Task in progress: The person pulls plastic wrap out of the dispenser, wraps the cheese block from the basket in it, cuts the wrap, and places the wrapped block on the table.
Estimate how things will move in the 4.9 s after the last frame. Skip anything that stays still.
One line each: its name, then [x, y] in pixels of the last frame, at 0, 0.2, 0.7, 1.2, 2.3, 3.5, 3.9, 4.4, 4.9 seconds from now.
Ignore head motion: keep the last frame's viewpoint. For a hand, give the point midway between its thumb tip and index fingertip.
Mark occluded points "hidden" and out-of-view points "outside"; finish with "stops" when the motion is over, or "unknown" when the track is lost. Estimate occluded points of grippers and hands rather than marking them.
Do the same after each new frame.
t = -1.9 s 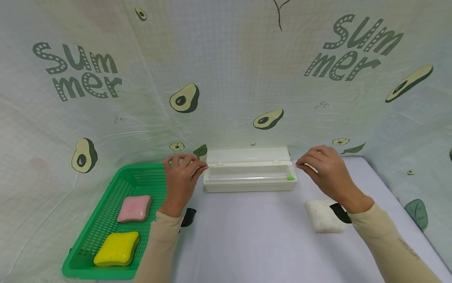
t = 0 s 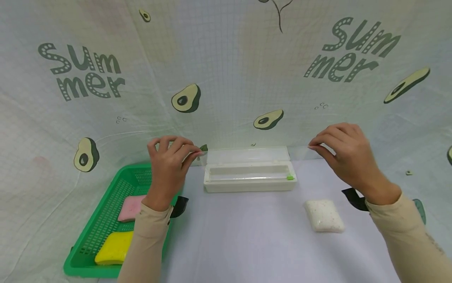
clear plastic wrap sheet: [253, 159] [253, 158] [254, 156] [255, 154] [258, 172] [254, 226] stops
pink cheese block: [133, 208] [133, 208] [133, 208] [133, 208] [133, 208] [133, 208] [133, 208] [133, 208] [149, 201]
left hand: [198, 152] [197, 150] [195, 147] [194, 141] [194, 178] [218, 282] [212, 252] [157, 194] [147, 202]
right hand: [318, 147] [320, 145] [323, 142] [328, 134] [346, 175] [305, 271] stops

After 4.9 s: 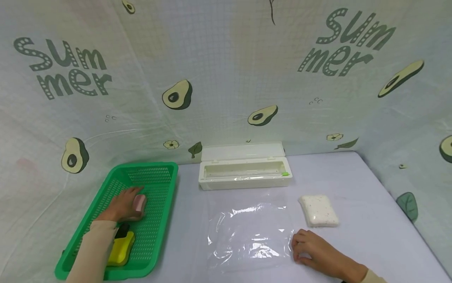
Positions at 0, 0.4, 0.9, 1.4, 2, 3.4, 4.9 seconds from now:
pink cheese block: [134, 206] [134, 207] [134, 207] [136, 203] [138, 198] [184, 193] [252, 234]
left hand: [140, 203] [137, 209] [137, 207] [138, 202] [139, 196] [187, 194] [260, 236]

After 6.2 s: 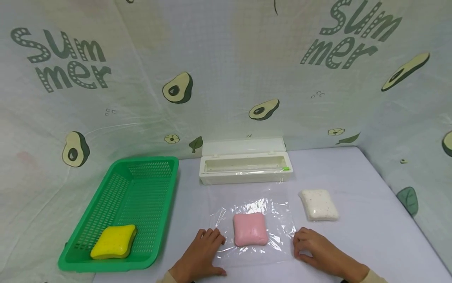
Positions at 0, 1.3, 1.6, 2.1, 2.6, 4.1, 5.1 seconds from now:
clear plastic wrap sheet: [251, 221] [250, 214] [251, 214] [250, 213] [250, 211] [249, 200] [248, 197]
pink cheese block: [250, 229] [250, 229] [250, 229] [250, 227] [250, 225] [249, 205] [247, 199]
left hand: [227, 264] [219, 240] [217, 236] [246, 245] [246, 241] [245, 207] [244, 203]
right hand: [299, 265] [292, 235] [294, 234] [263, 245] [261, 234] [255, 203] [254, 202]

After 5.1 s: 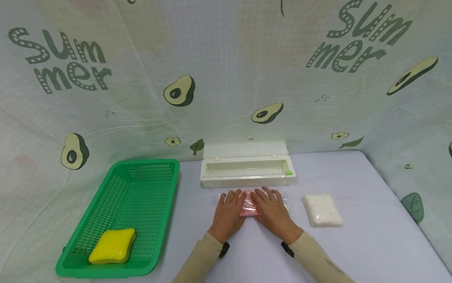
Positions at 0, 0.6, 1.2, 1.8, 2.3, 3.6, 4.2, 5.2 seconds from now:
left hand: [246, 207] [248, 206] [247, 206] [247, 206] [266, 200] [286, 175] [293, 173] [294, 173]
right hand: [256, 207] [254, 206] [287, 175] [288, 175] stops

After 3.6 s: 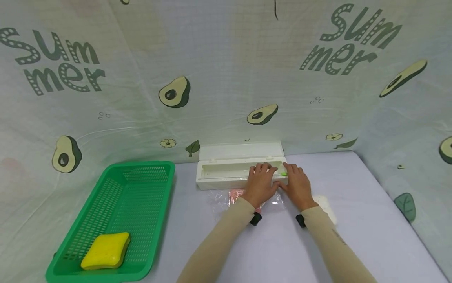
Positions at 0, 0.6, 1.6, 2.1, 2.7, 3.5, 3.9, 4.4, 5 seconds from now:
small green slide cutter: [284, 174] [285, 173] [285, 173] [281, 174] [276, 174] [255, 176] [245, 177] [236, 177] [213, 177]
left hand: [281, 176] [288, 174] [289, 174] [284, 175] [277, 176] [256, 178] [246, 179] [236, 179] [211, 180]

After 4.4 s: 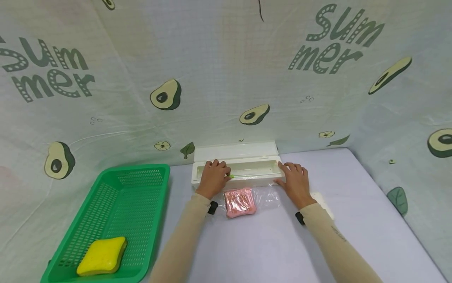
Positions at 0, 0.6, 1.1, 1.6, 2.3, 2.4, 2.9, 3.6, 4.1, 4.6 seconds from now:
small green slide cutter: [230, 177] [207, 178] [198, 179] [196, 180] hidden hidden hidden [195, 180] stops
left hand: [231, 179] [206, 181] [196, 181] [193, 181] [208, 183] [207, 183] [206, 190] [205, 204] [214, 200] [232, 209]
right hand: [281, 173] [280, 173] [280, 173] [280, 173] [278, 176] [277, 177] [273, 189] [277, 201] [267, 193] [244, 210]

